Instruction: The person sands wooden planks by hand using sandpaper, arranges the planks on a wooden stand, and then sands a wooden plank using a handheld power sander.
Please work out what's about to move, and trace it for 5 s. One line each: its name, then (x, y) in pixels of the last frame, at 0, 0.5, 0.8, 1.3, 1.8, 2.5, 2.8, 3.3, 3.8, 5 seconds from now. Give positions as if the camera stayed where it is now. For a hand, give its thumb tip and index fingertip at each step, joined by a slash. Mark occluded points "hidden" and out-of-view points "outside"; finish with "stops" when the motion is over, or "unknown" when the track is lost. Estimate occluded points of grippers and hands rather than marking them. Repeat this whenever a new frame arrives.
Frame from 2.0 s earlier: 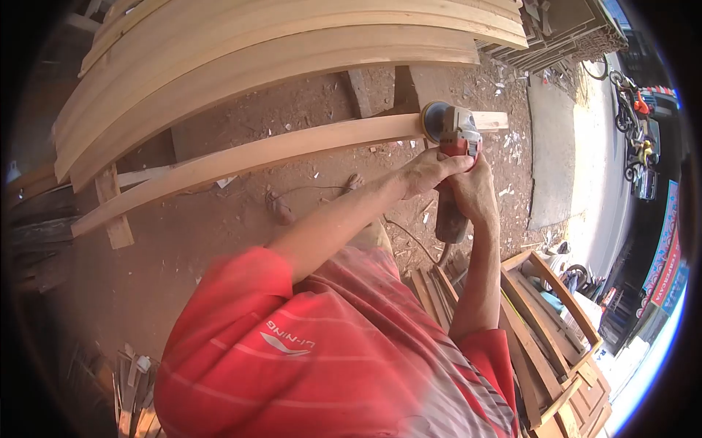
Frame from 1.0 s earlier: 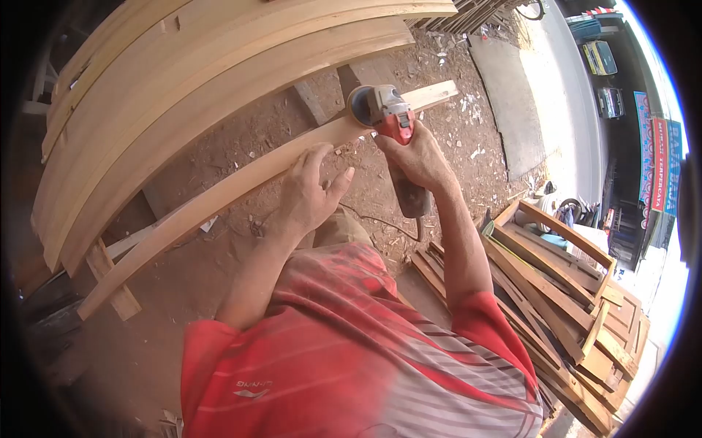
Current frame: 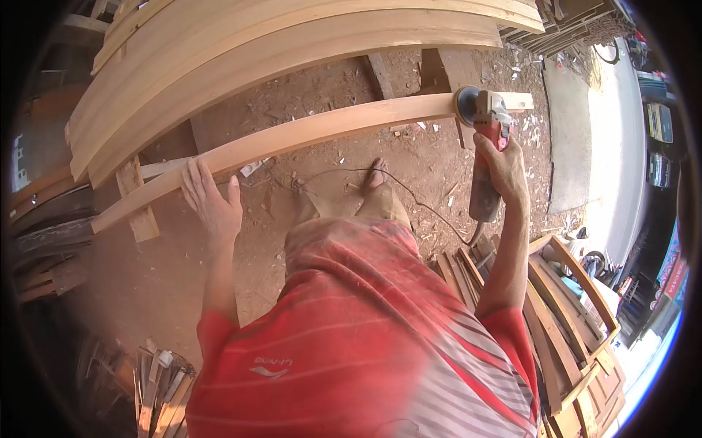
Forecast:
red and grey power sander: (490, 137) (250, 176) (395, 180) (441, 241) (406, 195) (445, 152) (413, 164) (470, 151) (530, 138) (531, 136)
long light wooden plank: (302, 132) (302, 132) (302, 132) (304, 89) (312, 129) (321, 147) (318, 146) (329, 133) (341, 132) (354, 128)
left hand: (233, 179)/(200, 158) (157, 220)/(135, 215) (219, 180)/(189, 153) (214, 113)/(201, 120) (232, 125)/(227, 135) (234, 135)/(218, 151) (233, 135)/(219, 149) (239, 130)/(229, 145) (235, 125)/(226, 141) (233, 126)/(224, 142)
right hand: (479, 137)/(487, 134) (240, 205)/(276, 176) (374, 189)/(402, 181) (434, 243)/(438, 240) (390, 199)/(414, 194) (430, 147)/(451, 150) (392, 170)/(425, 167) (456, 151)/(470, 149) (520, 135)/(525, 140) (523, 134)/(525, 132)

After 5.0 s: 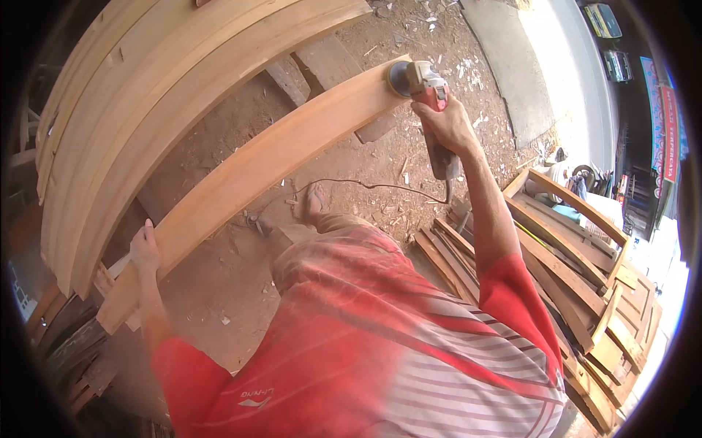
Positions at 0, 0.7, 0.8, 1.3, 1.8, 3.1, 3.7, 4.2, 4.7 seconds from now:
red and grey power sander: (431, 101) (441, 95) (428, 108) (398, 124) (438, 95) (181, 281) (197, 257) (274, 194) (204, 256)
long light wooden plank: (269, 157) (265, 154) (263, 155) (264, 152) (263, 152) (242, 174) stops
left hand: (148, 220)/(151, 232) (147, 221)/(151, 233) (148, 220)/(151, 232) (148, 220)/(151, 233) (147, 220)/(151, 232) (181, 300)/(196, 271) (213, 270)/(227, 260) (286, 211)/(299, 211) (213, 268)/(226, 252)
right hand: (416, 104)/(425, 96) (429, 98)/(437, 101) (413, 113)/(423, 111) (383, 136)/(406, 126) (423, 101)/(432, 104) (191, 296)/(201, 267) (195, 280)/(212, 255) (265, 213)/(295, 194) (217, 273)/(226, 248)

